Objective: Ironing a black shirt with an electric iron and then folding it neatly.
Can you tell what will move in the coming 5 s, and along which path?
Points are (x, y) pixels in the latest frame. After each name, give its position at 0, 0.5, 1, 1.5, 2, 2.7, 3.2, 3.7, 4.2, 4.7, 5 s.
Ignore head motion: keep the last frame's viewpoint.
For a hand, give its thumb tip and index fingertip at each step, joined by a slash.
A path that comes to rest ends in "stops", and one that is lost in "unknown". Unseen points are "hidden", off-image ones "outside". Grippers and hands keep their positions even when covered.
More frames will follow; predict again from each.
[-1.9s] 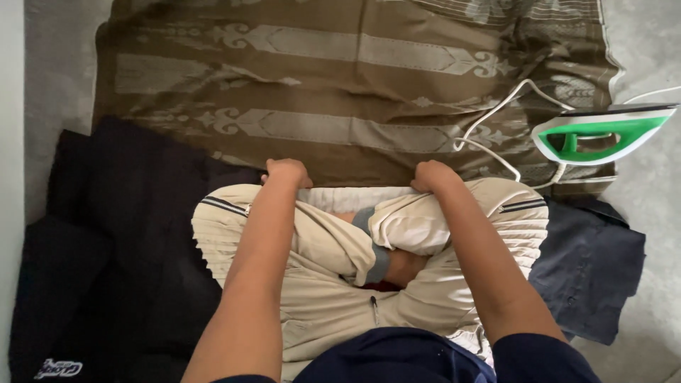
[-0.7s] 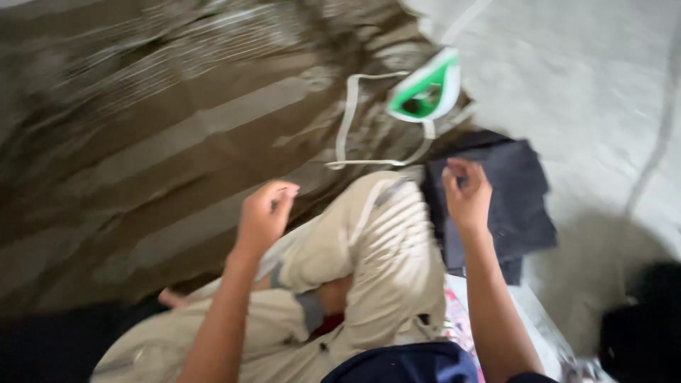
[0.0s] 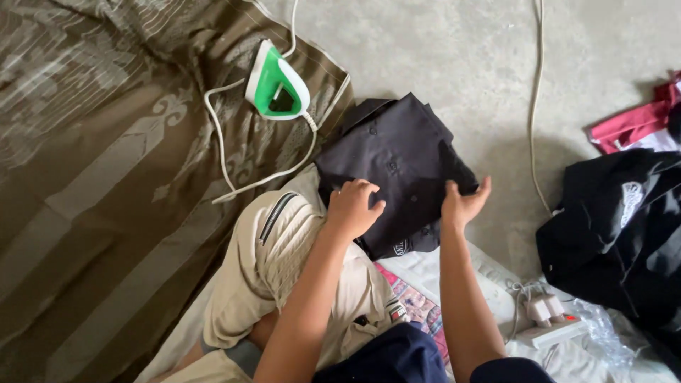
black shirt with white lettering: (396, 170) (351, 181) (349, 193) (358, 198) (397, 192) (421, 188) (410, 190) (419, 196) (311, 195) (86, 345) (103, 322)
folded black shirt with patches: (410, 243) (410, 243) (426, 183) (456, 174) (377, 198) stops
left hand: (383, 204)/(376, 191) (356, 177)/(330, 174) (329, 189)/(325, 181) (330, 193)/(328, 188) (386, 178)/(382, 194) (375, 187)/(364, 198) (361, 211)/(352, 172) (376, 247)/(369, 180) (265, 220)/(265, 184) outside outside/(40, 369)
right hand: (451, 182)/(491, 177) (383, 256)/(366, 235) (427, 191)/(441, 180) (435, 211)/(478, 185) (407, 187)/(422, 164) (460, 173)/(486, 173) (431, 179)/(437, 169) (452, 169)/(454, 171) (336, 228)/(331, 215) outside (192, 324)/(153, 290)

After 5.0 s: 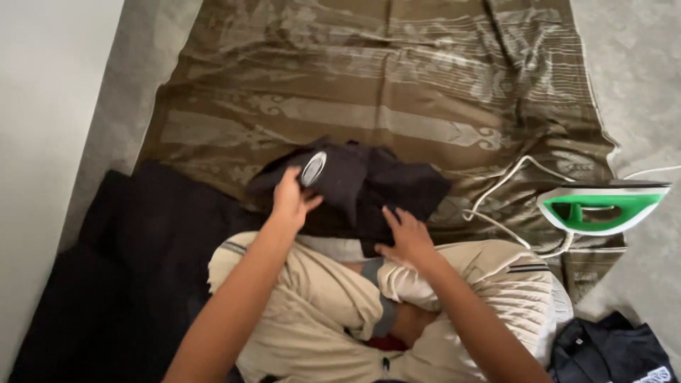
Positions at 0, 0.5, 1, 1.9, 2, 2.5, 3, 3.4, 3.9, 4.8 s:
black shirt with white lettering: (351, 189) (347, 172) (359, 196) (363, 181) (362, 181) (364, 175) (363, 174) (362, 175) (373, 136) (371, 108)
left hand: (301, 165)/(305, 171) (285, 140)/(280, 149) (290, 141)/(289, 142) (310, 175)/(298, 179) (310, 178)/(297, 181) (302, 144)/(299, 153) (294, 142)/(272, 139) (283, 142)/(255, 148) (256, 70)/(238, 76) (339, 168)/(334, 150)
right hand: (377, 250)/(385, 207) (438, 211)/(433, 192) (461, 182)/(492, 151) (441, 197)/(447, 199) (444, 202)/(451, 202) (442, 182)/(462, 174) (445, 177)/(476, 160) (444, 177)/(459, 179) (518, 115)/(526, 118) (417, 193)/(419, 173)

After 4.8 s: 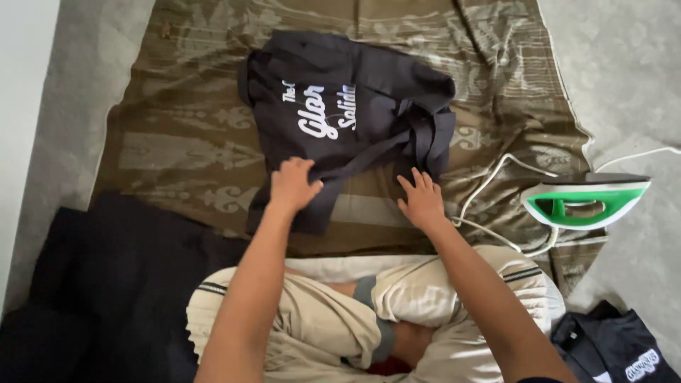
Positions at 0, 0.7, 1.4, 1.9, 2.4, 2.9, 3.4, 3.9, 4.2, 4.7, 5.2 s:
black shirt with white lettering: (346, 117) (353, 122) (354, 123) (349, 124) (361, 120) (353, 116) (351, 108) (359, 117) (358, 146) (359, 149) (347, 152)
left hand: (318, 184)/(311, 165) (328, 203)/(327, 187) (323, 218)/(322, 195) (269, 175)/(263, 173) (309, 199)/(297, 192) (293, 173)/(272, 157) (290, 172)/(270, 155) (281, 172)/(265, 175) (265, 199)/(250, 200) (340, 191)/(324, 173) (338, 199)/(324, 173)
right hand: (400, 200)/(401, 179) (452, 180)/(486, 175) (412, 207)/(410, 188) (485, 181)/(484, 171) (408, 200)/(407, 179) (407, 174)/(418, 153) (408, 173)/(416, 153) (427, 162)/(427, 161) (437, 185)/(436, 186) (409, 193)/(411, 191) (455, 124)/(445, 130)

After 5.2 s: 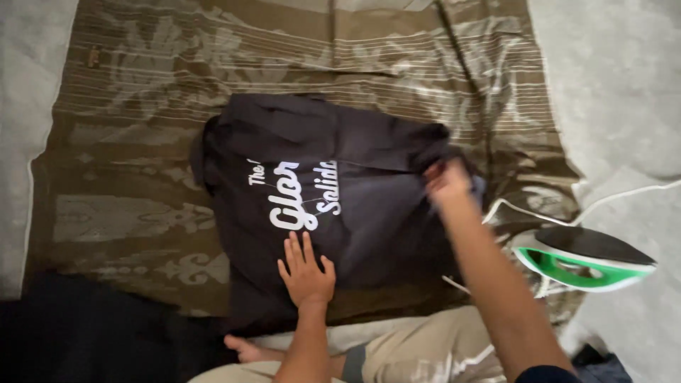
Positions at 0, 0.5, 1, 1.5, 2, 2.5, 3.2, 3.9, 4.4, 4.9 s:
black shirt with white lettering: (330, 197) (339, 191) (338, 173) (340, 175) (347, 175) (349, 176) (354, 185) (360, 167) (370, 140) (344, 153)
left hand: (323, 260)/(306, 234) (320, 256)/(301, 230) (320, 255)/(302, 230) (320, 256)/(301, 230) (310, 262)/(304, 237) (266, 247)/(252, 246) (255, 265)/(225, 258) (243, 107)/(213, 94) (248, 72)/(235, 68) (249, 250)/(251, 236)
right hand: (445, 157)/(434, 164) (326, 154)/(328, 123) (322, 84)/(321, 56) (413, 167)/(434, 144) (396, 264)/(402, 240) (447, 241)/(457, 233) (462, 243)/(480, 228) (471, 124)/(513, 102) (505, 77)/(536, 61) (561, 298)/(549, 305)

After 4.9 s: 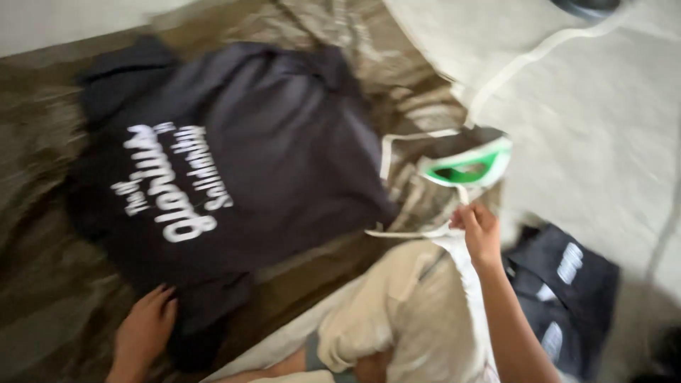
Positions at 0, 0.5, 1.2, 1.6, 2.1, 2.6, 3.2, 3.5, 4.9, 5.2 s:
black shirt with white lettering: (229, 170) (227, 166) (236, 172) (244, 178) (243, 181) (236, 182) (238, 174) (238, 185) (232, 175) (232, 175)
left hand: (174, 304)/(173, 289) (180, 285)/(156, 282) (175, 314)/(160, 326) (192, 320)/(180, 324) (177, 312)/(169, 316) (181, 330)/(152, 334) (174, 314)/(168, 313) (183, 338)/(150, 339) (362, 381)/outside (313, 328)/(313, 330)
right hand: (463, 208)/(457, 219) (362, 208)/(375, 176) (399, 188)/(402, 181) (261, 310)/(270, 285) (246, 307)/(258, 289) (336, 229)/(341, 220) (376, 197)/(384, 192) (382, 211)/(391, 194) (444, 286)/(462, 284) (386, 235)/(388, 244)

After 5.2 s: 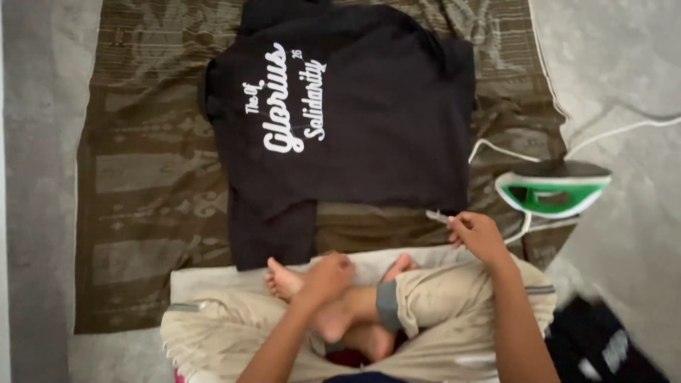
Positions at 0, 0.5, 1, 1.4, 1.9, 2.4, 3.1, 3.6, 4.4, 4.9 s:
left hand: (353, 268)/(350, 271) (282, 198)/(271, 183) (287, 194)/(274, 179) (323, 183)/(309, 162) (335, 185)/(323, 165) stops
right hand: (452, 220)/(449, 230) (458, 187)/(458, 187) (452, 197)/(459, 195) (452, 196)/(465, 194) (440, 135)/(455, 111) (456, 61)/(458, 73) (356, 42)/(357, 25) (319, 19)/outside outside (358, 56)/(364, 34)

